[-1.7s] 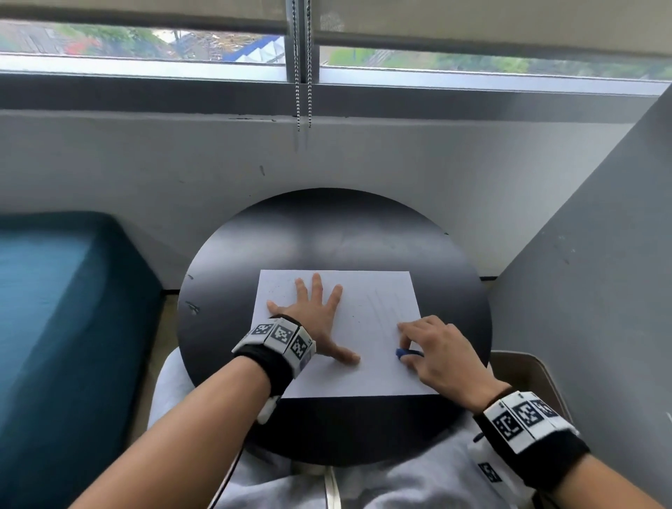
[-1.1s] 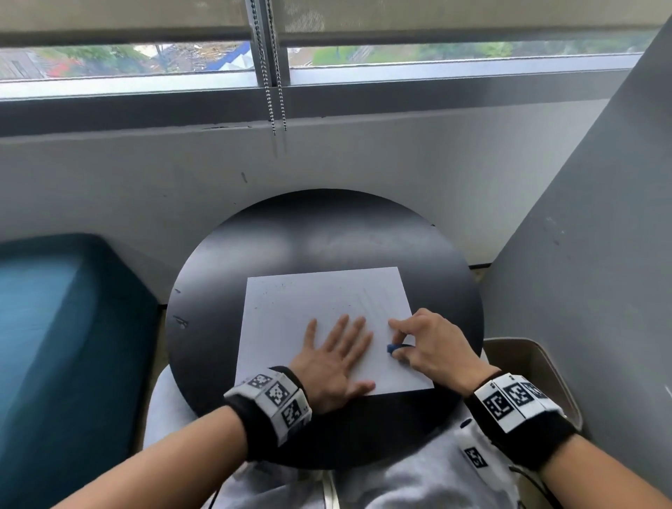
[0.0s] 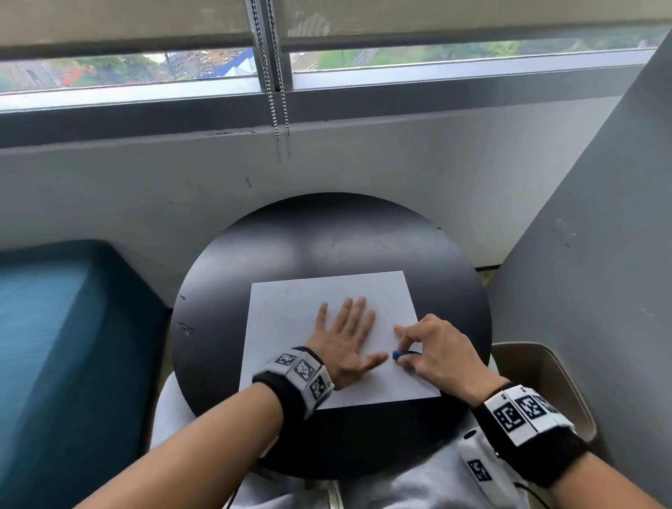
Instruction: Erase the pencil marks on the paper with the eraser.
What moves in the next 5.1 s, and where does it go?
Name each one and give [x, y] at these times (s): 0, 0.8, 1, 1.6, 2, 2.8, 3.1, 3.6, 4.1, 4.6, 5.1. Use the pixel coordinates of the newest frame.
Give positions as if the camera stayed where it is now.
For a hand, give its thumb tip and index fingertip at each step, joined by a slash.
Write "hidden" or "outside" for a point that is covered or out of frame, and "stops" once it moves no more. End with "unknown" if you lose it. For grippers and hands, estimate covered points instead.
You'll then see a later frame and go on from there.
small blue eraser: [400, 355] [401, 347] [386, 328] [382, 346] [383, 356] [377, 336] [356, 294] [363, 306] [357, 296] [364, 308] [364, 306]
left hand: [387, 351]/[371, 310] [368, 364]/[349, 286] [370, 374]/[349, 286] [377, 375]/[353, 287] stops
right hand: [396, 359]/[399, 353] [397, 350]/[401, 346] [384, 330]/[385, 328] [383, 346]/[383, 345] [385, 357]/[385, 357] [382, 339]/[380, 335] [359, 294]/[356, 293] [369, 309]/[362, 306] [362, 298]/[359, 297] [369, 309]/[365, 305] [369, 309]/[366, 309]

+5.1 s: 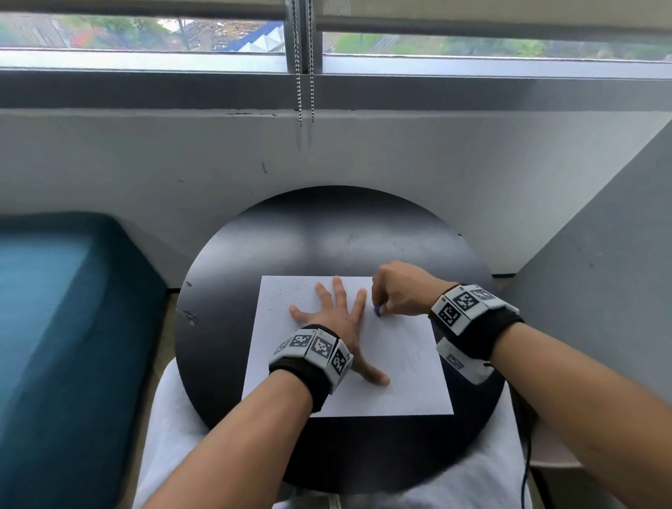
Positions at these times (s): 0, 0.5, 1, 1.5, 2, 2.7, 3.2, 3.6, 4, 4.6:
small blue eraser: [378, 311] [382, 322] [400, 366] [394, 347] [384, 323] [396, 358] [403, 352] [408, 366] [410, 364] [398, 336]
left hand: [385, 386]/[361, 288] [385, 386]/[361, 287] [387, 387]/[367, 290] [386, 386]/[367, 290] [387, 387]/[366, 290] [388, 386]/[366, 290] [387, 386]/[365, 289] [386, 386]/[365, 290] [397, 383]/[368, 294] [394, 392]/[376, 294]
right hand: [383, 314]/[380, 314] [389, 328]/[384, 324] [402, 365]/[401, 363] [397, 345]/[394, 345] [388, 325]/[386, 325] [395, 361]/[401, 363] [404, 356]/[408, 357] [408, 370]/[409, 371] [407, 371]/[406, 372] [399, 339]/[399, 338]

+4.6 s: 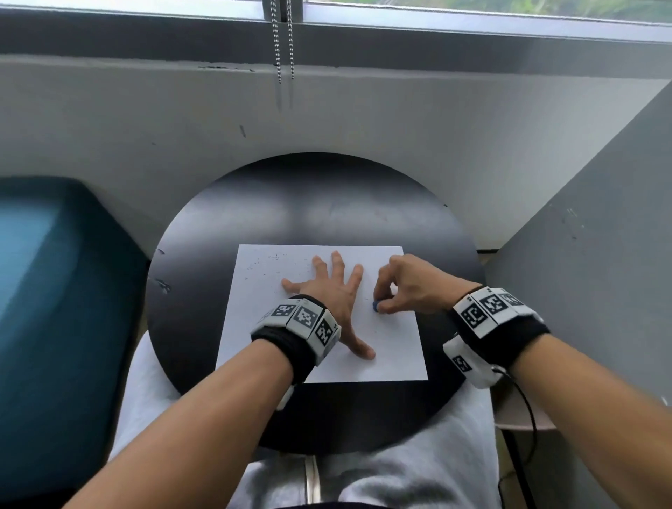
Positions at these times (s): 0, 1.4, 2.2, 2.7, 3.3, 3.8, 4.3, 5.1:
small blue eraser: [377, 305] [363, 275] [362, 261] [365, 272] [366, 278] [384, 322] [381, 315] [371, 291]
right hand: [378, 308]/[378, 308] [367, 279]/[365, 277] [364, 264]/[361, 262] [367, 273]/[364, 270] [369, 283]/[366, 277] [387, 325]/[383, 323] [385, 319]/[381, 318] [373, 295]/[370, 291]

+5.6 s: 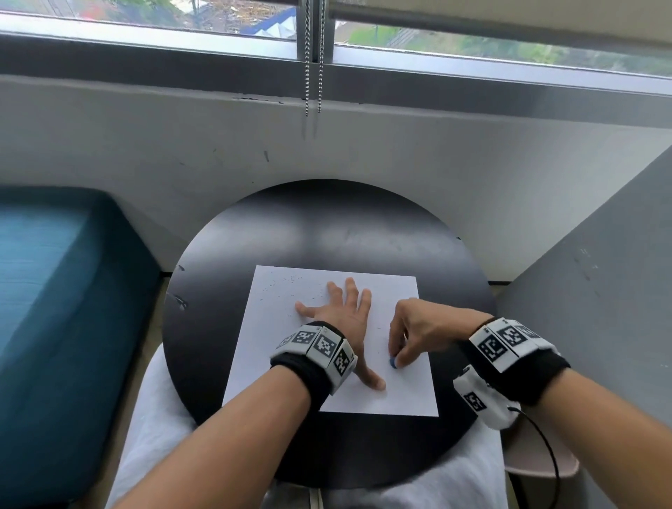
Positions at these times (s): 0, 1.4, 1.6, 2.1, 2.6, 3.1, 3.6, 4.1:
small blue eraser: [394, 361] [400, 356] [402, 366] [399, 353] [401, 354] [399, 337] [394, 320] [393, 339]
left hand: [380, 389]/[362, 290] [381, 390]/[373, 292] [380, 391]/[374, 293] [381, 390]/[374, 293] [380, 390]/[374, 292] [399, 379]/[378, 290] stops
right hand: [396, 365]/[393, 362] [403, 360]/[399, 355] [404, 368]/[400, 364] [402, 357]/[400, 354] [404, 357]/[401, 355] [399, 341]/[396, 337] [396, 324]/[393, 322] [398, 344]/[395, 342]

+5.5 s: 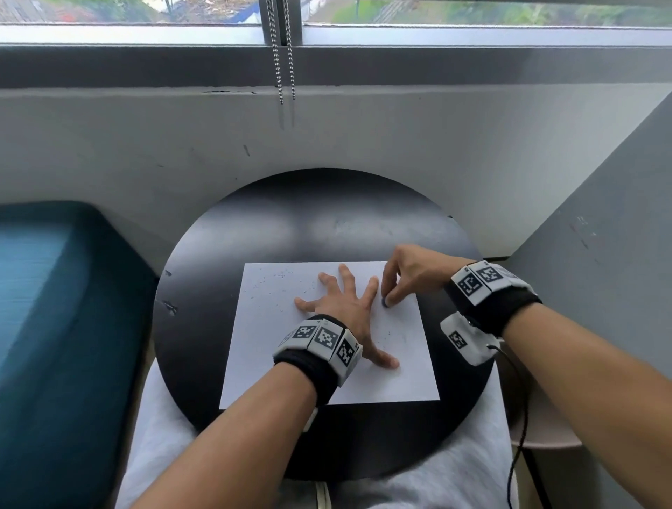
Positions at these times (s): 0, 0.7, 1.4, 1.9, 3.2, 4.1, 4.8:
small blue eraser: [385, 302] [392, 316] [404, 343] [404, 332] [397, 323] [398, 298] [394, 301]
right hand: [388, 305]/[386, 302] [396, 322]/[392, 319] [407, 347]/[405, 345] [406, 335]/[403, 334] [399, 326]/[394, 323] [399, 301]/[395, 297] [396, 302]/[393, 298]

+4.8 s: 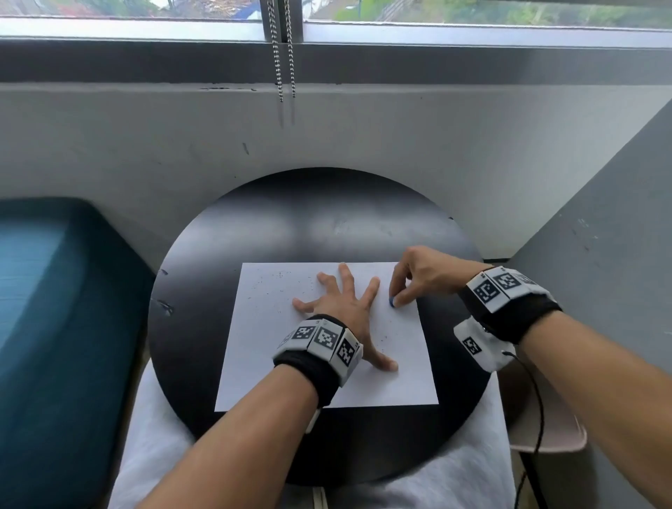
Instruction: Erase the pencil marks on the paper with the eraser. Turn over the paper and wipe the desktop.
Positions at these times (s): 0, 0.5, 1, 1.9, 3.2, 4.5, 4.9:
white sheet of paper: [326, 330] [326, 330] [326, 330] [326, 330] [326, 330] [322, 306] [325, 272]
small blue eraser: [393, 302] [385, 288] [384, 306] [395, 354] [436, 262] hidden [439, 267]
left hand: [396, 372]/[376, 277] [396, 371]/[374, 276] [397, 371]/[373, 276] [398, 371]/[371, 277] [394, 371]/[359, 277] [244, 280]/[215, 245] [225, 255]/[226, 266]
right hand: [395, 304]/[392, 300] [385, 290]/[387, 289] [383, 309]/[389, 308] [395, 361]/[398, 358] [443, 262]/[446, 254] [412, 275]/[408, 265] [416, 236]/[412, 226]

